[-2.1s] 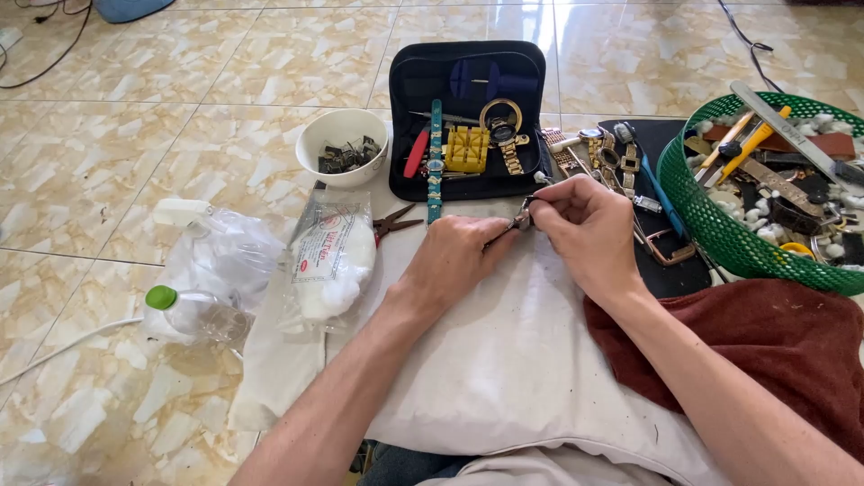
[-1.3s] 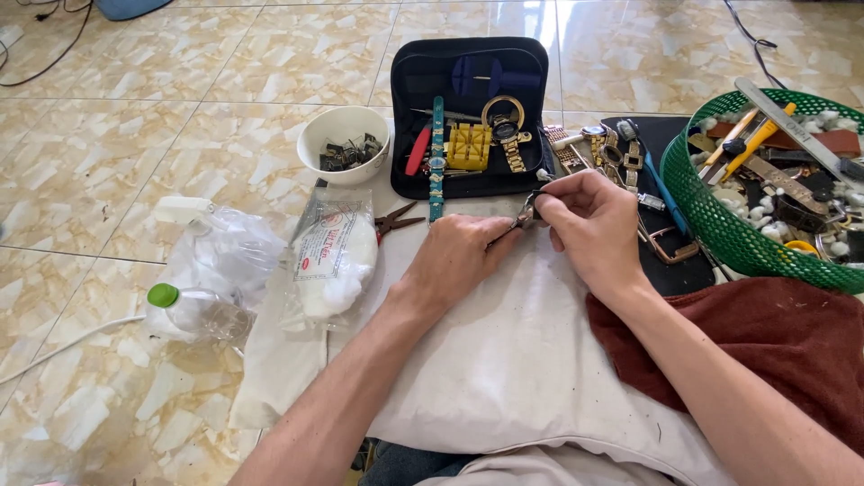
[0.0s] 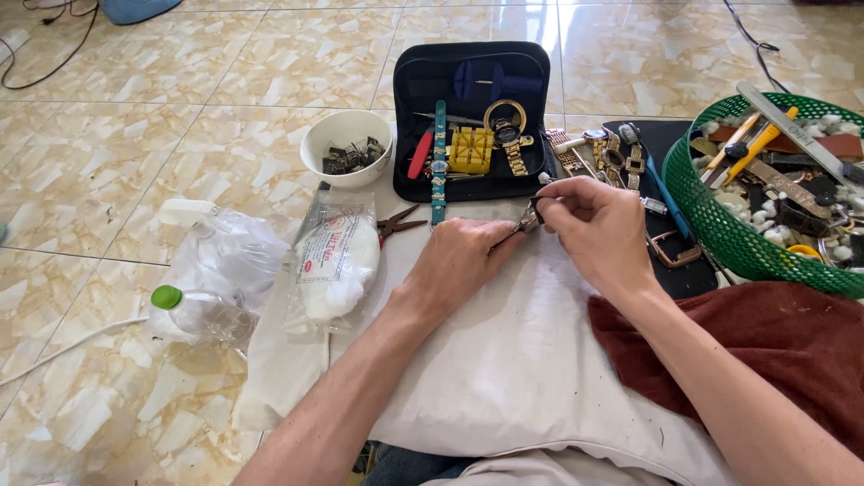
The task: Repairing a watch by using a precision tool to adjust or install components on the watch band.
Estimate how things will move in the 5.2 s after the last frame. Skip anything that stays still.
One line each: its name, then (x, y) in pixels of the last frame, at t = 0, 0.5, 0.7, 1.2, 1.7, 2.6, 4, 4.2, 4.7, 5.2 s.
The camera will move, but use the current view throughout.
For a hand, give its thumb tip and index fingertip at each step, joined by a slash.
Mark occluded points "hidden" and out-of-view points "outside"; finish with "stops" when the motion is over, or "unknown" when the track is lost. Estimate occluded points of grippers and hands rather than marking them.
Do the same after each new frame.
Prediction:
small black sandpaper piece: (536, 207) (535, 205) (526, 215) (526, 214) (530, 209) (531, 211) (530, 207) (533, 207) (533, 212) (553, 198)
right hand: (546, 207)/(537, 196) (545, 204)/(539, 193) (534, 217)/(529, 207) (535, 224)/(532, 214) (541, 218)/(541, 211) (540, 221)/(538, 209) (544, 216)/(543, 202) (545, 219)/(544, 205) (540, 220)/(542, 209) (560, 204)/(562, 192)

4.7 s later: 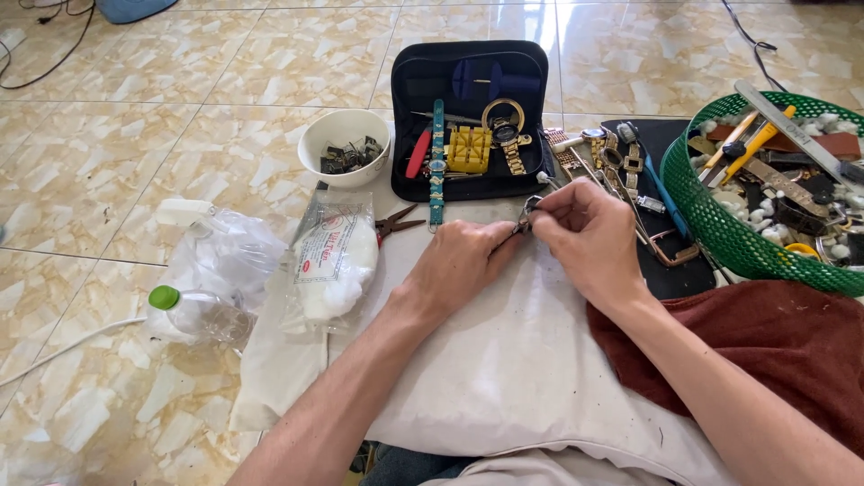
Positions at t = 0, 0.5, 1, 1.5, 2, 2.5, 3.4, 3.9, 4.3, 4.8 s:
metal wristwatch with white dial: (524, 220) (531, 214) (526, 217) (526, 218) (522, 225) (531, 219) (529, 217) (526, 216) (511, 212) (514, 198)
small black sandpaper piece: (532, 212) (552, 198) (533, 205) (535, 202) (527, 211) (544, 199) (549, 198) (545, 197) (549, 197) (538, 201)
left hand: (516, 234)/(509, 247) (517, 231)/(512, 244) (515, 232)/(511, 245) (518, 230)/(512, 243) (515, 232)/(514, 242) (517, 233)/(515, 241) (512, 228)/(513, 222) (519, 228)/(510, 218) (497, 219)/(497, 218) (499, 200)/(508, 215)
right hand: (539, 219)/(541, 209) (559, 204)/(561, 192) (543, 215)/(540, 201) (543, 209)/(542, 196) (536, 218)/(532, 203) (548, 207)/(548, 195) (551, 200)/(555, 192) (547, 202)/(552, 192) (552, 197)/(557, 190) (544, 205)/(544, 193)

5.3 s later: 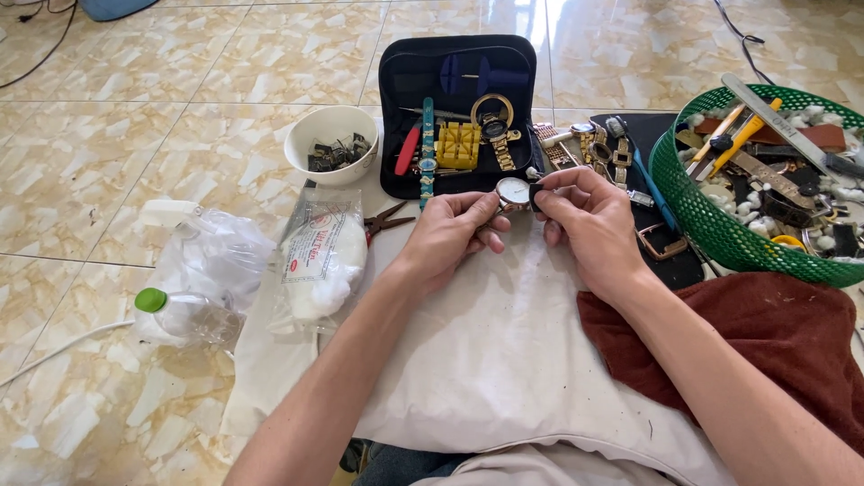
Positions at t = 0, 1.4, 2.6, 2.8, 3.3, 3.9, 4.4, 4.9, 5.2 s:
metal wristwatch with white dial: (513, 193) (508, 210) (500, 196) (500, 196) (501, 194) (516, 211) (515, 203) (504, 202) (499, 189)
small black sandpaper piece: (535, 194) (520, 212) (530, 195) (528, 196) (527, 197) (533, 190) (536, 191) (529, 198) (524, 201)
left hand: (492, 194)/(507, 206) (502, 170)/(526, 193) (527, 222)/(501, 190) (515, 221)/(495, 188) (517, 222)/(507, 209) (512, 229)/(518, 244) (509, 218)/(517, 205) (487, 168)/(489, 204) (471, 153)/(488, 182)
right hand: (540, 195)/(541, 183) (524, 214)/(520, 203) (534, 195)/(535, 185) (532, 195)/(533, 184) (531, 197)/(534, 185) (535, 191)/(539, 181) (539, 189)/(543, 180) (535, 197)/(537, 187) (529, 201)/(531, 190)

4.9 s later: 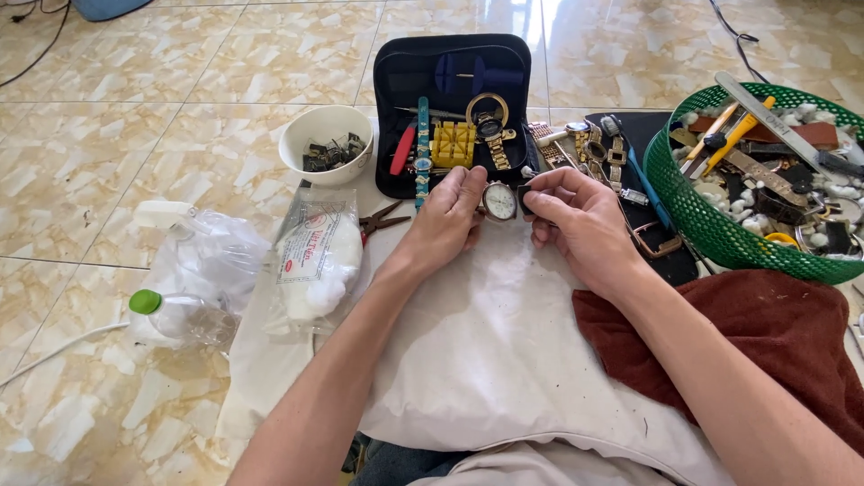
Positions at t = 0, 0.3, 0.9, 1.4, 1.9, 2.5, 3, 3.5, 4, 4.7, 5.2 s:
small black sandpaper piece: (524, 197) (519, 200) (515, 204) (513, 207) (511, 213) (518, 202) (512, 205) (514, 201) (512, 200) (520, 194) (529, 189)
left hand: (482, 168)/(484, 204) (466, 152)/(483, 182) (474, 166)/(485, 197) (477, 169)/(484, 199) (478, 169)/(481, 197) (475, 169)/(480, 196) (473, 167)/(479, 194) (462, 171)/(483, 200) (465, 172)/(483, 196) (485, 180)/(483, 199) (497, 202)/(506, 209)
right hand: (530, 196)/(531, 186) (524, 199)/(526, 189) (519, 205)/(523, 189) (519, 207)/(521, 192) (518, 213)/(520, 198) (522, 202)/(523, 188) (517, 203)/(517, 191) (518, 199)/(518, 189) (517, 201)/(517, 191) (523, 193)/(527, 185) (531, 188)/(536, 180)

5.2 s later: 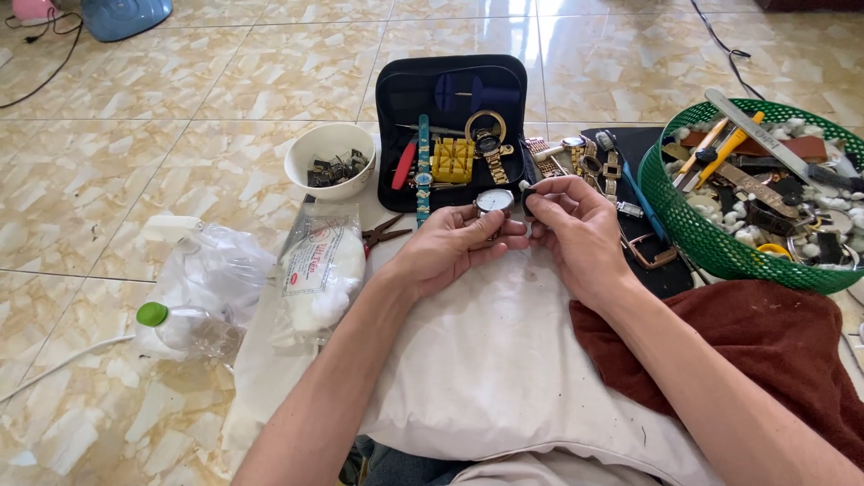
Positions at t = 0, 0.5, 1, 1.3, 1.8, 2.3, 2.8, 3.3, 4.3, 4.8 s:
left hand: (497, 210)/(505, 216) (503, 208)/(514, 223) (503, 221)/(522, 221) (496, 213)/(517, 215) (494, 210)/(510, 219) stops

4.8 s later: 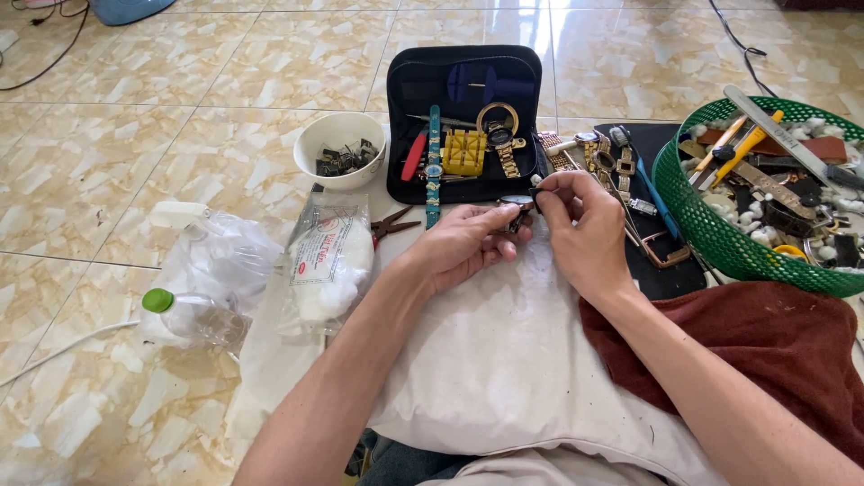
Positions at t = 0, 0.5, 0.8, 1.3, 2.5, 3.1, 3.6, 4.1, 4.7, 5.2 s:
left hand: (513, 204)/(522, 219) (511, 202)/(518, 218) (509, 200)/(516, 218) (508, 198)/(514, 215) (510, 210)/(519, 217) (507, 209)/(518, 217) (505, 206)/(516, 216) (507, 217)/(516, 220) (497, 193)/(516, 212) (499, 194)/(519, 212)

